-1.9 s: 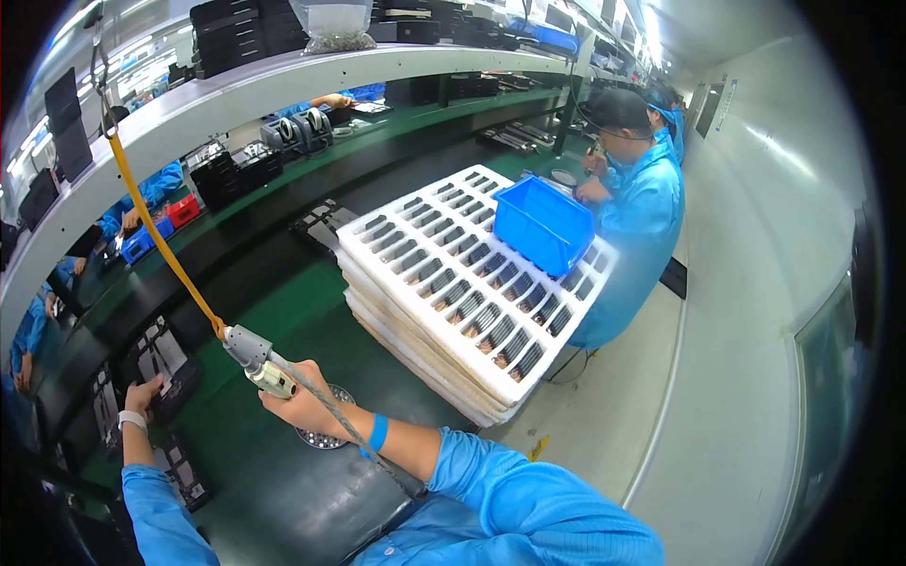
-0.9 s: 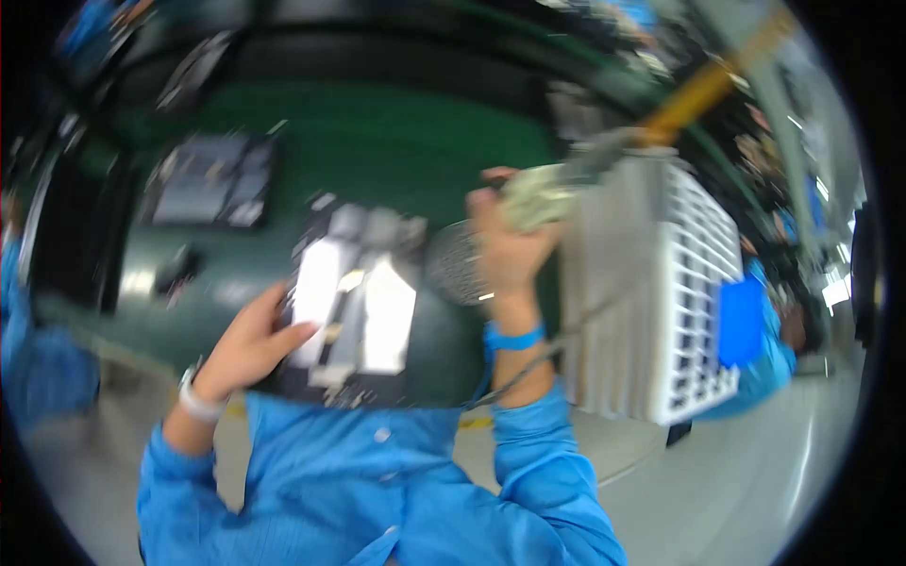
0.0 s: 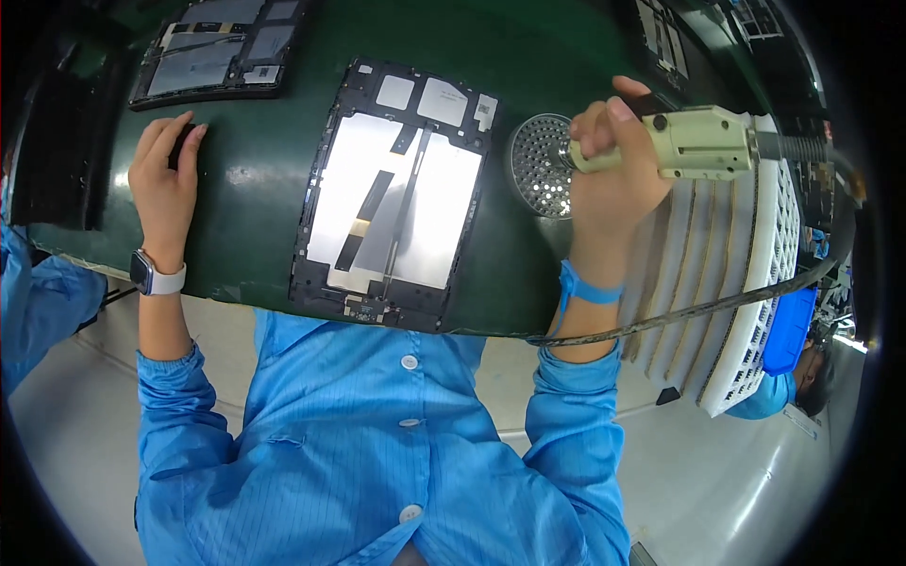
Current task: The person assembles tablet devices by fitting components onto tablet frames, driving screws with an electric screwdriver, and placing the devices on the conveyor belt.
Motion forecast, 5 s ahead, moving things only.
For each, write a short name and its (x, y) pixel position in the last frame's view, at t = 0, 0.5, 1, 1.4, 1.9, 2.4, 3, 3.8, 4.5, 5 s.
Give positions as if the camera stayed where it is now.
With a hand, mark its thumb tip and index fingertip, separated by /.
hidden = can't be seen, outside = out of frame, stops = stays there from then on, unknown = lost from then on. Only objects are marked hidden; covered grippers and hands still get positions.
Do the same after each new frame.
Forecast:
pale green electric screwdriver: (687, 143) (654, 124) (651, 141) (646, 138) (692, 157) (687, 161) (704, 132) (667, 115) (652, 124) (652, 114)
black tablet frame with silver panel: (396, 195) (396, 195) (396, 195) (396, 195) (396, 195) (396, 195) (380, 241) (368, 240) (380, 262) (380, 240)
small black speaker module: hidden (188, 141) (196, 140) (197, 144) (340, 62) (487, 99) hidden hidden hidden hidden
left hand: (195, 128)/(189, 117) (192, 141)/(184, 131) (199, 141)/(189, 139) (199, 144)/(191, 140) (350, 86)/(364, 44) (497, 110)/(497, 85) (469, 125)/(463, 121) (475, 157)/(475, 141) (481, 172)/(486, 150) (469, 131)/(475, 126)
right hand: (614, 101)/(618, 85) (580, 96)/(583, 83) (587, 113)/(595, 101) (582, 113)/(587, 98) (624, 116)/(627, 91) (616, 118)/(631, 100) (616, 81)/(613, 60) (576, 77)/(574, 46) (565, 93)/(564, 61) (569, 78)/(563, 52)

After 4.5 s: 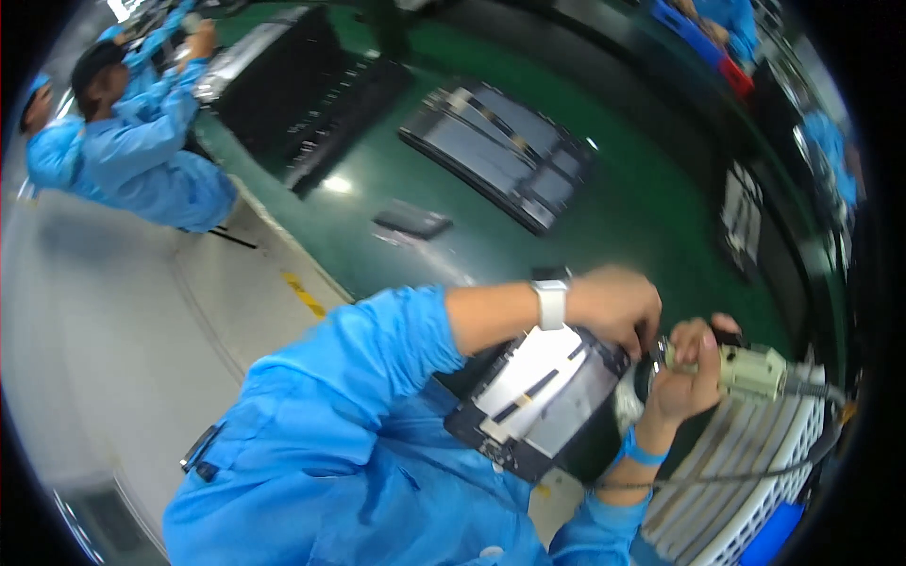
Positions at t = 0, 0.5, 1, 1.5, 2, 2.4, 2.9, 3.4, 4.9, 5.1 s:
pale green electric screwdriver: (742, 371) (745, 365) (740, 355) (735, 350) (739, 355) (741, 358) (745, 354) (748, 362) (761, 389) (735, 371)
black tablet frame with silver panel: (541, 389) (548, 375) (535, 372) (544, 389) (539, 382) (545, 378) stops
left hand: (628, 358)/(637, 343) (634, 326)/(637, 322) stops
right hand: (708, 337)/(715, 314) (714, 328)/(718, 308) (705, 320)/(712, 303) (700, 322)/(705, 304) (702, 323)/(714, 301) (707, 322)/(713, 298) (711, 323)/(714, 300) (715, 330)/(721, 302) (739, 355)/(747, 326) (691, 340)/(699, 314)

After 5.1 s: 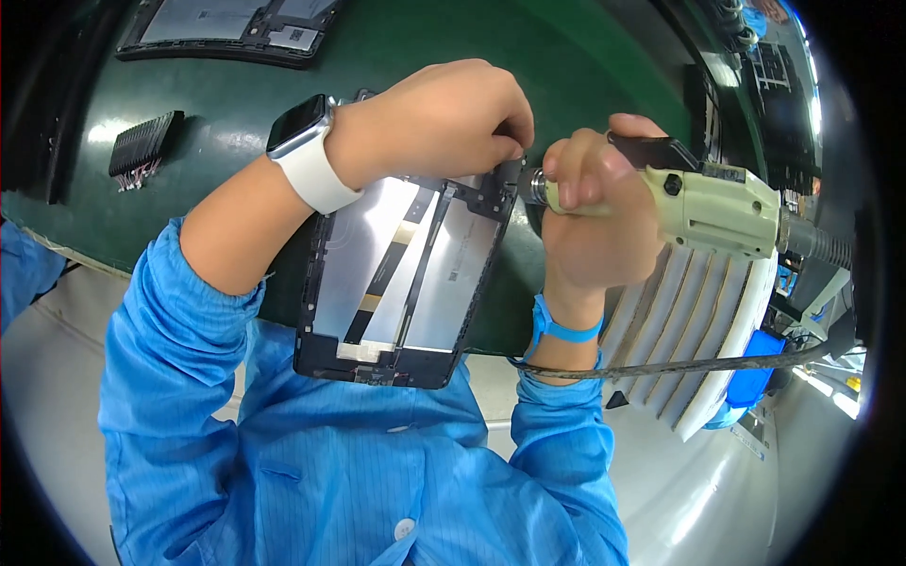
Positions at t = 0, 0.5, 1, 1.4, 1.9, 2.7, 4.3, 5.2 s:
pale green electric screwdriver: (701, 207) (686, 216) (718, 240) (693, 234) (684, 219) (693, 223) (698, 229) (706, 215)
black tablet frame with silver panel: (402, 255) (408, 267) (391, 245) (392, 4) hidden hidden hidden hidden
black tablet frame with silver panel: outside outside outside outside outside outside (430, 194) (430, 194)
left hand: (508, 150)/(511, 143) (456, 131)/(506, 92) (324, 365)/(287, 268) (197, 110)/(232, 27) unknown
right hand: (612, 159)/(615, 118) (581, 160)/(589, 128) (671, 191)/(677, 158) (647, 190)/(662, 164) (628, 179)/(642, 156) (636, 181)/(648, 154) (646, 192)/(657, 162) (653, 171)/(656, 156)

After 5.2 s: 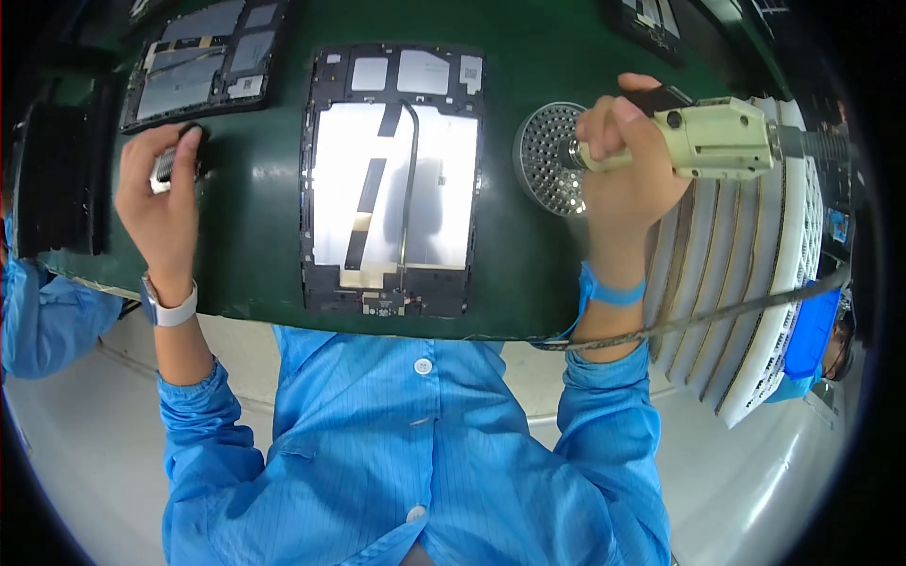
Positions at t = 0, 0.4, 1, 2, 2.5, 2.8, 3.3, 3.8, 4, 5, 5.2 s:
pale green electric screwdriver: (704, 140) (692, 132) (690, 138) (716, 161) (712, 75) (676, 74) (663, 74) (748, 168) (727, 178) (719, 174) (714, 144)
black tablet frame with silver panel: (394, 181) (394, 181) (394, 181) (394, 181) (376, 250) (395, 254) (396, 256) stops
small black speaker module: (191, 133) (213, 87) (433, 33) (469, 53) hidden hidden hidden hidden hidden hidden hidden
left hand: (187, 133)/(175, 131) (221, 98)/(221, 73) (435, 51)/(445, 19) (488, 58)/(476, 40) (468, 108)/(464, 97) (474, 115)/(469, 108) (477, 114)/(474, 107) (474, 115)/(470, 107) (482, 116)/(478, 109) stops
right hand: (625, 104)/(625, 86) (611, 100)/(606, 93) (604, 106)/(603, 86) (628, 112)/(634, 86) (611, 28)/outside (572, 44)/(559, 13) (555, 51)/(546, 29) (674, 119)/(665, 69) (660, 134)/(655, 98) (644, 129)/(642, 87) (617, 101)/(600, 44)

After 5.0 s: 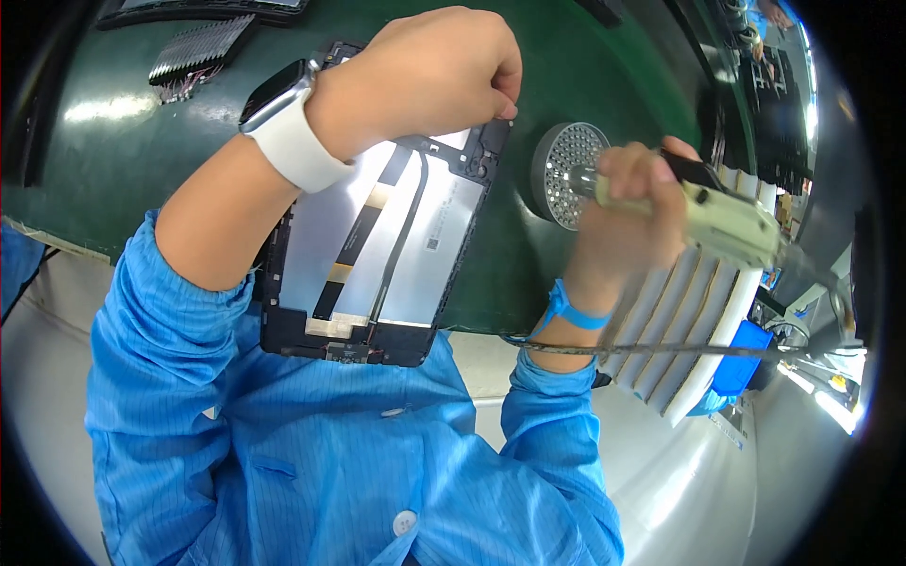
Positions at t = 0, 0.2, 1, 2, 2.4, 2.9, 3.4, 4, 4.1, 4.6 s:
pale green electric screwdriver: (716, 222) (737, 206) (695, 156) (686, 204) (682, 201) (708, 207) (694, 201) (684, 193) (686, 196) (699, 220)
black tablet frame with silver panel: (597, 10) (597, 10) (597, 10) (597, 10) (597, 10) outside (454, 106) (443, 106) stops
small black speaker module: hidden hidden hidden hidden hidden hidden hidden hidden (199, 60) (354, 10)
left hand: (506, 104)/(501, 96) (505, 106)/(498, 98) (381, 102)/(385, 36) unknown
right hand: (665, 167)/(669, 129) (673, 144)/(666, 88) (595, 103)/(601, 61) (634, 147)/(654, 126) (629, 145)/(650, 130) (658, 149)/(676, 141) (622, 147)/(636, 128) (608, 148)/(620, 131) (607, 148)/(620, 132) (625, 159)/(643, 139)

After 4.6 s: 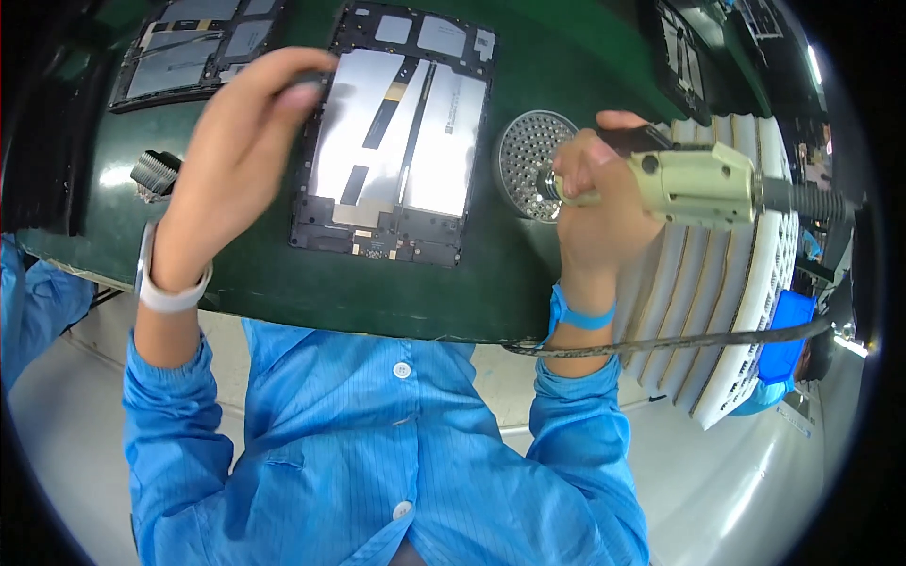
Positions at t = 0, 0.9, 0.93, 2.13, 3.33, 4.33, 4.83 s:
pale green electric screwdriver: (682, 185) (695, 173) (698, 168) (632, 112) (692, 151) (673, 159) (693, 160)
black tablet frame with silver panel: (398, 134) (402, 191) (402, 206) (396, 277) (376, 249) stops
small black speaker module: (307, 81) (478, 60) (472, 69) hidden (202, 182) (444, 120) (456, 117)
left hand: (313, 92)/(319, 68) (483, 70)/(475, 62) (480, 83)/(473, 76) (476, 135)/(473, 132) (220, 176)/(221, 154) (452, 122)/(439, 115) (462, 124)/(444, 114)
right hand: (586, 143)/(601, 117) (608, 125)/(622, 105) (616, 120)/(627, 102) (544, 90)/(554, 70) (615, 106)/(621, 99) (596, 124)/(601, 103) (597, 108)/(596, 66)

